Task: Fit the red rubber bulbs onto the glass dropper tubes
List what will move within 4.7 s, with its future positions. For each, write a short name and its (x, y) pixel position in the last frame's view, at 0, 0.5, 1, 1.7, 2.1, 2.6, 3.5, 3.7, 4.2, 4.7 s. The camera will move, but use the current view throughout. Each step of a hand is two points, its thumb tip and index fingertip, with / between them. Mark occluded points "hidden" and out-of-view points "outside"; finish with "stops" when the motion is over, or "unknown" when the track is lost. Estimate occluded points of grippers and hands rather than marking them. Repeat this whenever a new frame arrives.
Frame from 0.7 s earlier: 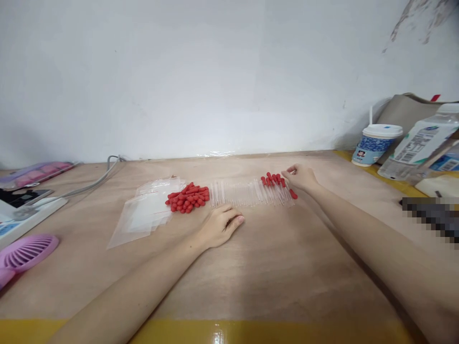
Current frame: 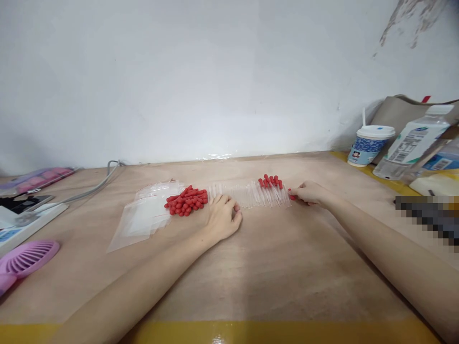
red rubber bulb: (293, 196) (297, 190) (294, 186) (293, 179) (293, 178) (251, 210) (251, 222) (253, 217) (254, 218) (257, 213)
glass dropper tube: hidden hidden (238, 193) (231, 206) (233, 211) (234, 211) (238, 221) (238, 218) (239, 219) (241, 215)
left hand: (239, 211)/(237, 213) (257, 187)/(249, 187) (259, 185)/(249, 188) (226, 212)/(233, 207) (230, 214)/(233, 213) (232, 216)/(237, 213) (231, 223)/(242, 223) (234, 222)/(241, 221) (236, 223)/(242, 222) (236, 221)/(240, 216)
right hand: (285, 193)/(296, 199) (290, 184)/(295, 190) (290, 183)/(292, 187) (292, 181)/(291, 182) (289, 179)/(289, 182) (250, 214)/(246, 213) (251, 223)/(247, 223) (253, 220)/(247, 220) (252, 220)/(249, 222) (255, 216)/(250, 215)

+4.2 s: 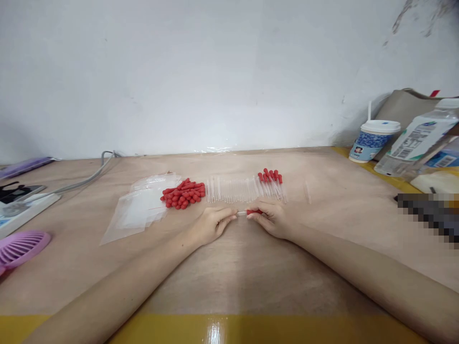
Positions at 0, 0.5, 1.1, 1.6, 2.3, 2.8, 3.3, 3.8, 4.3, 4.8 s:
red rubber bulb: (253, 212) (257, 207) (256, 212) (253, 213) (279, 162) (284, 180) stops
glass dropper tube: (237, 213) (239, 209) (238, 213) (237, 213) (272, 186) (286, 191) stops
glass dropper tube: (308, 192) (308, 192) (308, 192) (308, 192) (308, 192) (330, 190) (343, 188) (294, 181) (294, 182) (296, 178)
left hand: (234, 217)/(240, 216) (234, 215)/(238, 210) (232, 216)/(237, 214) (233, 216)/(238, 215) (237, 215)/(241, 205) (237, 215)/(240, 215) (239, 216)/(241, 217) (239, 216)/(241, 217) (239, 217)/(241, 218) (234, 212)/(232, 216)
right hand: (251, 214)/(247, 216) (253, 210)/(249, 209) (250, 216)/(247, 215) (248, 216)/(243, 215) (273, 162)/(275, 162) (280, 168)/(289, 164) (332, 196)/(335, 189) (293, 184)/(297, 175) (294, 184)/(299, 174) (298, 178)/(292, 180)

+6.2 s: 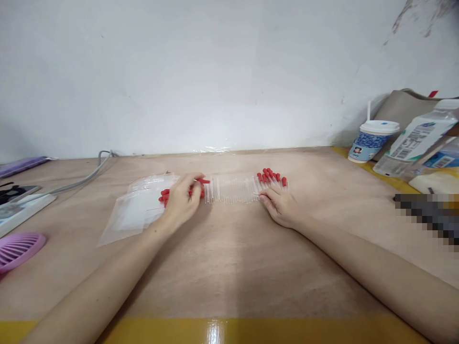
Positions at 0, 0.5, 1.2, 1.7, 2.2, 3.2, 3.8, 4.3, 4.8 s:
glass dropper tube: (261, 195) (252, 201) (248, 206) (251, 213) (249, 211) (249, 216) (292, 169) (296, 186) (295, 191)
red rubber bulb: (203, 181) (230, 204) (230, 206) (234, 214) (232, 212) (232, 217) (278, 158) (287, 177) (293, 177)
left hand: (198, 185)/(205, 180) (235, 208)/(227, 205) (237, 209)/(237, 209) (240, 217)/(240, 218) (238, 214)/(239, 215) (239, 219)/(241, 217) (236, 216)/(236, 196) (237, 217)/(239, 204) (236, 217)/(240, 205)
right hand: (264, 199)/(260, 199) (255, 206)/(248, 204) (252, 211)/(240, 206) (255, 213)/(243, 212) (257, 211)/(253, 213) (247, 214)/(250, 223) (290, 168)/(287, 173) (292, 183)/(296, 189) (290, 187)/(294, 188)

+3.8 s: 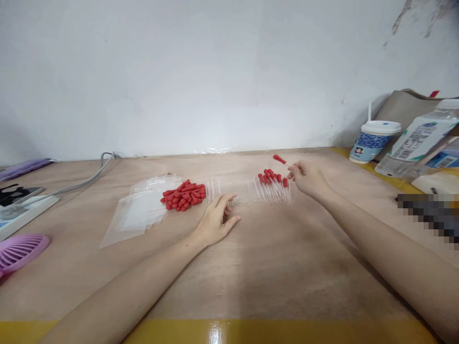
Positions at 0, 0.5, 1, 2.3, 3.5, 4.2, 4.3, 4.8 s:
red rubber bulb: (285, 182) (285, 182) (285, 182) (285, 182) (285, 182) (294, 186) stops
glass dropper tube: (288, 194) (288, 194) (288, 194) (288, 194) (288, 194) (294, 199) (294, 198) (298, 199)
glass dropper tube: (293, 169) (297, 186) (296, 191) (294, 190) (301, 191) (301, 190) (301, 189) (307, 193)
red rubber bulb: (279, 159) (288, 178) (294, 178) (288, 178) (298, 179) (297, 178) (295, 178) (299, 182)
left hand: (237, 216)/(237, 197) (238, 217)/(240, 204) (238, 218)/(241, 206) stops
right hand: (291, 168)/(288, 173) (293, 184)/(298, 189) (291, 187)/(295, 188) (295, 194)/(297, 194) unknown

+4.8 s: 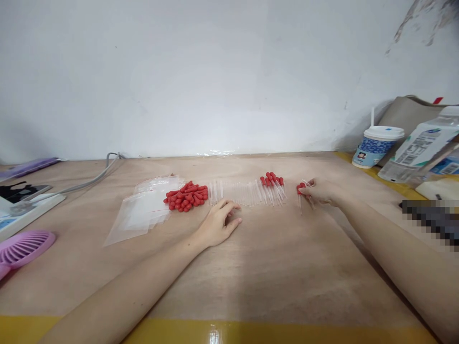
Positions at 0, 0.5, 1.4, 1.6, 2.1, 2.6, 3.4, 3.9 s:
red rubber bulb: (299, 190) (295, 185) (290, 183) stops
glass dropper tube: (310, 197) (304, 192) (301, 193) stops
glass dropper tube: (307, 183) (308, 183) (305, 180) (303, 173) (250, 212) (251, 208) (250, 213) (252, 213)
red rubber bulb: hidden hidden hidden hidden (197, 193) (209, 188) (234, 211) (234, 210)
left hand: (240, 219)/(243, 210) (240, 220)/(243, 210) (240, 220)/(243, 210) (235, 213)/(236, 208) (205, 195)/(199, 197) (209, 195)/(212, 188) (238, 213)/(240, 214) (237, 213)/(239, 211)
right hand: (297, 191)/(304, 194) (296, 193)/(300, 191) (293, 183)/(298, 186) (291, 180)/(295, 179) (253, 215)/(244, 210) (255, 214)/(247, 210) stops

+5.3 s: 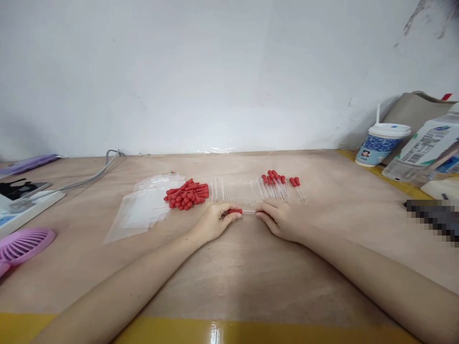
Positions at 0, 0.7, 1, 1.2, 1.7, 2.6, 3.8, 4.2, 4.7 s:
glass dropper tube: (252, 212) (254, 213) (277, 178) (298, 185) (293, 190) stops
red rubber bulb: (235, 211) (237, 213) (263, 168) (290, 171) (287, 178) stops
glass dropper tube: hidden hidden hidden hidden hidden (287, 194) (257, 198) (252, 202) (252, 207)
red rubber bulb: hidden hidden hidden hidden hidden hidden (223, 189) (233, 203) (234, 205)
left hand: (241, 215)/(243, 213) (244, 217)/(244, 213) (241, 215)/(239, 197) (241, 216)/(243, 203) (240, 216)/(243, 207) (240, 217)/(244, 211) (222, 194)/(223, 190) (238, 208)/(230, 205) (240, 210)/(239, 204)
right hand: (260, 213)/(257, 216) (256, 214)/(255, 217) (278, 182)/(278, 188) (294, 179)/(300, 188) (294, 186)/(297, 189) (288, 187)/(294, 193) (265, 203)/(262, 206) (263, 207)/(255, 204) (261, 210)/(256, 213)

